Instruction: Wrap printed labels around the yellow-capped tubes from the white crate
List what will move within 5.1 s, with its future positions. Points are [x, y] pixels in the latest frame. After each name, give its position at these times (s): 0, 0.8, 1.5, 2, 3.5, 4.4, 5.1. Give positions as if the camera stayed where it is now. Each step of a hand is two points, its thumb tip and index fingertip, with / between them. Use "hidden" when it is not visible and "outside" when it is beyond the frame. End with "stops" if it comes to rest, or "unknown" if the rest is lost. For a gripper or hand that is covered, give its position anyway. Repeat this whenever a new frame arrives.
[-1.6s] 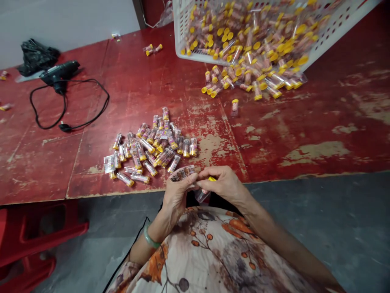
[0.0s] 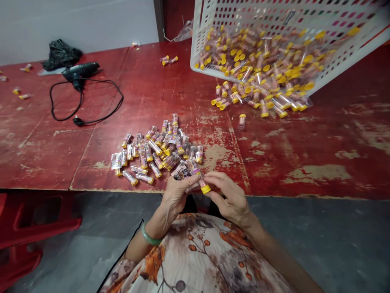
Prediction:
stack of printed labels: [182, 171] [188, 175] [186, 176] [179, 175] [177, 146] [179, 156] [181, 157]
yellow-capped tube: [200, 180] [201, 173] [201, 176] [195, 175] [136, 112] stops
yellow-capped tube: [242, 121] [242, 121] [242, 121] [242, 121] [241, 119] [223, 157] [213, 162]
left hand: [200, 175]/[195, 169] [209, 179]/[201, 170] [205, 183]/[200, 172] [197, 179]/[193, 169] [195, 143]/[188, 147] [193, 148]/[189, 151] [195, 149]/[189, 150]
right hand: [209, 188]/[204, 179] [212, 183]/[206, 179] [207, 185]/[198, 160] [199, 181]/[190, 161] [236, 124]/[238, 117] [219, 161]/[236, 153] [207, 166]/[225, 162]

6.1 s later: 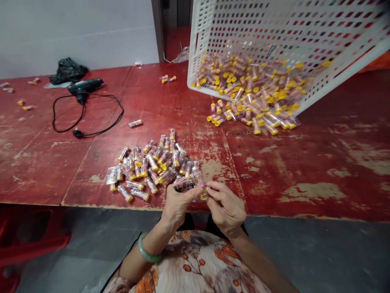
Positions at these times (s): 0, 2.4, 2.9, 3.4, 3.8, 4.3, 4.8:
stack of printed labels: [184, 186] hidden hidden [125, 206] [134, 198] [139, 199] [146, 199]
yellow-capped tube: hidden hidden hidden [163, 200] [166, 212] [169, 212] [168, 208]

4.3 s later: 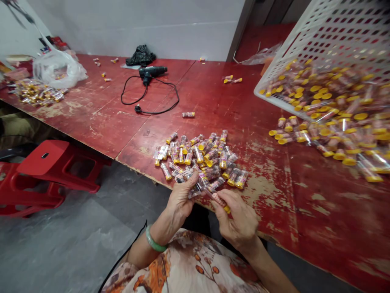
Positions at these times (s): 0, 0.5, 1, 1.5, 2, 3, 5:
stack of printed labels: [186, 177] [193, 180] [204, 187] [204, 187] [198, 180] [187, 150] [159, 183]
yellow-capped tube: [219, 201] [217, 197] [223, 191] [223, 190] [214, 181] hidden hidden
left hand: [198, 172]/[199, 170] [212, 181]/[207, 175] [226, 194]/[220, 185] [226, 195]/[220, 187] [219, 184]/[213, 177] [198, 142]/[194, 143] [175, 181]/[167, 172]
right hand: [216, 202]/[217, 192] [214, 206]/[218, 194] [232, 203]/[231, 196] [230, 204]/[227, 197] [224, 197]/[220, 190] [302, 130]/[306, 131] [193, 185]/[188, 179]

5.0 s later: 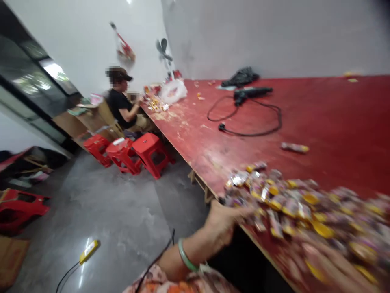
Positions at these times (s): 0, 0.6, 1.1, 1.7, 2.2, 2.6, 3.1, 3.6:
stack of printed labels: [235, 201] [236, 200] [244, 209] [241, 208] [253, 221] [253, 220] [250, 217] [213, 160]
yellow-capped tube: [308, 262] [276, 239] [290, 257] [272, 236] [284, 233] [283, 234] [275, 225] hidden
left hand: [260, 210]/[248, 196] [255, 202]/[250, 196] [265, 212]/[258, 207] [269, 217]/[260, 210] [286, 241]/[275, 225] [289, 245]/[279, 228] [283, 239]/[272, 226] [226, 168]/[219, 163]
right hand: [286, 232]/[277, 220] [278, 249]/[280, 227] [281, 255]/[292, 243] [269, 246]/[274, 227] [296, 255]/[292, 246] [294, 263]/[290, 244] [284, 249]/[283, 236] outside

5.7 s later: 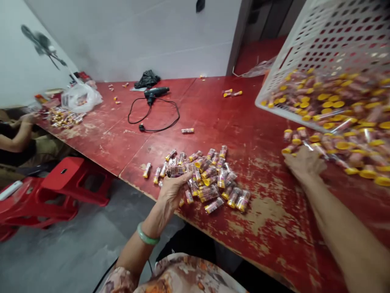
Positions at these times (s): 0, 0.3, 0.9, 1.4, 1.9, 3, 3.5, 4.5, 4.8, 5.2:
stack of printed labels: [177, 171] [175, 175] [170, 188] [176, 194] [185, 196] [189, 205] [188, 208] [173, 179] [170, 173] [180, 189]
yellow-capped tube: hidden [278, 174] [200, 206] [199, 215] [202, 200] [206, 205] [206, 205] hidden hidden hidden
left hand: [194, 173]/[189, 169] [189, 170]/[184, 175] [181, 180]/[180, 183] [192, 195]/[190, 190] [202, 204]/[198, 196] [207, 212]/[204, 205] [206, 212]/[203, 205] unknown
right hand: [283, 151]/[293, 154] [281, 177]/[282, 166] [210, 217]/[195, 203] [202, 223]/[194, 212] [209, 214]/[206, 208] [214, 219]/[209, 214] [214, 218]/[209, 216] [289, 143]/[298, 144] unknown

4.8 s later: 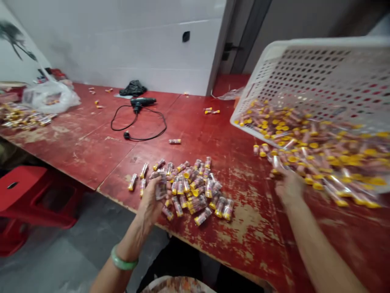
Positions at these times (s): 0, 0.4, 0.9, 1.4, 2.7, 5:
stack of printed labels: [160, 186] [171, 203] [165, 208] [156, 210] [165, 220] [156, 216]
yellow-capped tube: hidden [210, 202] [190, 196] [199, 235] [192, 236] [173, 217]
left hand: [164, 177]/[167, 179] [189, 202]/[187, 200] [180, 215]/[180, 209] [171, 206]/[170, 202] [183, 221]/[176, 206] [177, 222]/[172, 207]

